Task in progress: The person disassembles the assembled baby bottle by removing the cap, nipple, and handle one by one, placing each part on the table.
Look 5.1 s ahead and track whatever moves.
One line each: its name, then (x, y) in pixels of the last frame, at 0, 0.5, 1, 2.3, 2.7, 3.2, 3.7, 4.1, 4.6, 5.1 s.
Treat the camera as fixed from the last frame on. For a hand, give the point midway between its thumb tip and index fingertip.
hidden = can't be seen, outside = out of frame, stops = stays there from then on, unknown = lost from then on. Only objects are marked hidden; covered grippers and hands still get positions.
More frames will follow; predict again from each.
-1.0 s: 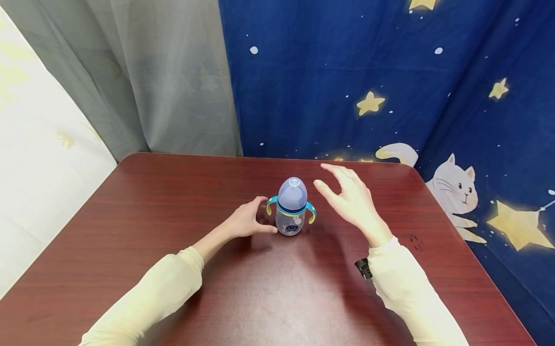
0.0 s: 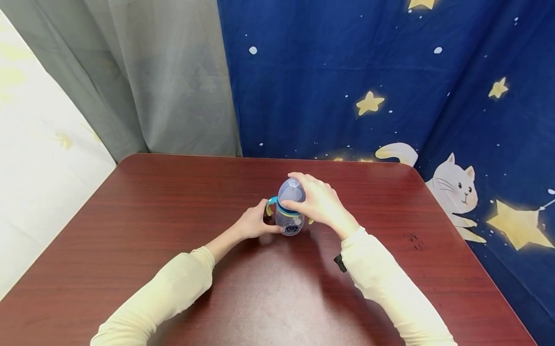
clear baby bottle with turquoise handles: (290, 223) (289, 223) (284, 225) (281, 248) (281, 249) (283, 251) (281, 253) (281, 256) (262, 257) (261, 239)
translucent dome bottle cap: (291, 192) (297, 193) (310, 194) (323, 230) (325, 232) (330, 234) (330, 237) (331, 240) (356, 223) (358, 209)
blue nipple collar with straw: (290, 208) (293, 207) (300, 206) (307, 236) (308, 238) (313, 239) (311, 243) (313, 245) (297, 246) (293, 227)
left hand: (272, 219) (275, 216) (281, 217) (288, 243) (287, 245) (289, 247) (288, 250) (287, 253) (269, 252) (265, 236)
right hand: (281, 189) (287, 191) (304, 190) (310, 235) (312, 236) (319, 240) (316, 243) (316, 246) (339, 226) (346, 213)

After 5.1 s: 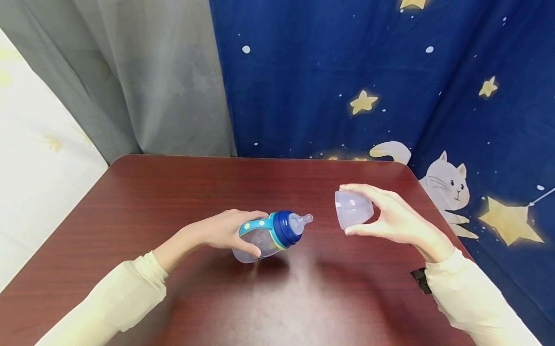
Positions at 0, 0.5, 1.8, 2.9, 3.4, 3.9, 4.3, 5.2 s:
translucent dome bottle cap: (354, 209) (369, 194) (409, 184) (406, 192) (398, 194) (389, 200) (381, 204) (374, 212)
right hand: (341, 212) (356, 196) (396, 184) (395, 192) (388, 193) (379, 199) (372, 204) (366, 211)

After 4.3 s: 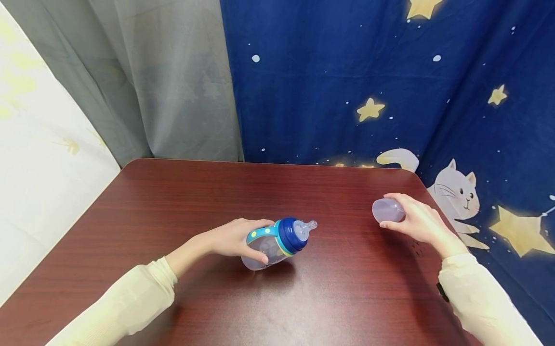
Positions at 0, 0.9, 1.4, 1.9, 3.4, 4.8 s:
translucent dome bottle cap: (388, 211) (381, 218) (380, 222) (380, 225) stops
right hand: (379, 210) (373, 218) (373, 221) (373, 225) (370, 199) (295, 232)

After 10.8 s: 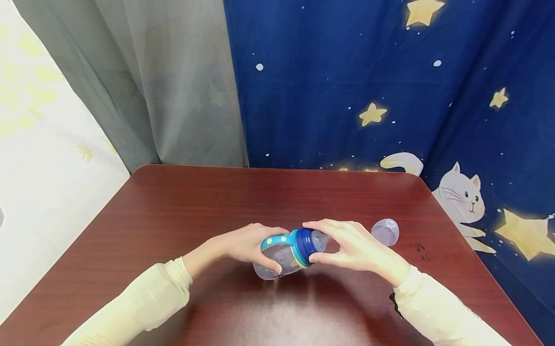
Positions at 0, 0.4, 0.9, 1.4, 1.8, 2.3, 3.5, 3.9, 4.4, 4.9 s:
right hand: (302, 244) (303, 245) (302, 243) (304, 245) (305, 241) (305, 245) (304, 247) (304, 249) (306, 254) (310, 256)

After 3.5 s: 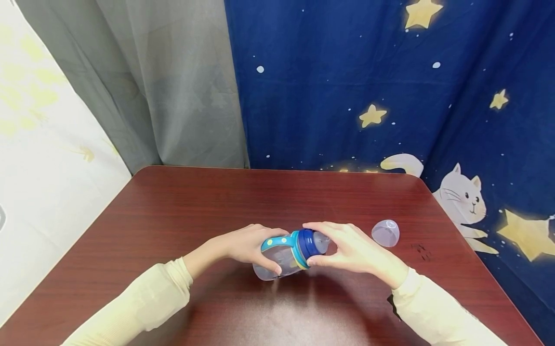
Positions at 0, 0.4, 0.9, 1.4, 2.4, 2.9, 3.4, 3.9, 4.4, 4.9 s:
blue nipple collar with straw: (312, 245) (312, 246) (313, 247) (318, 248) (334, 229) (340, 221) (348, 214) (352, 211) (364, 209) (378, 212)
right hand: (301, 245) (302, 247) (304, 252) (308, 254) (324, 237) (330, 229) (337, 220) (343, 216) (355, 215) (369, 217)

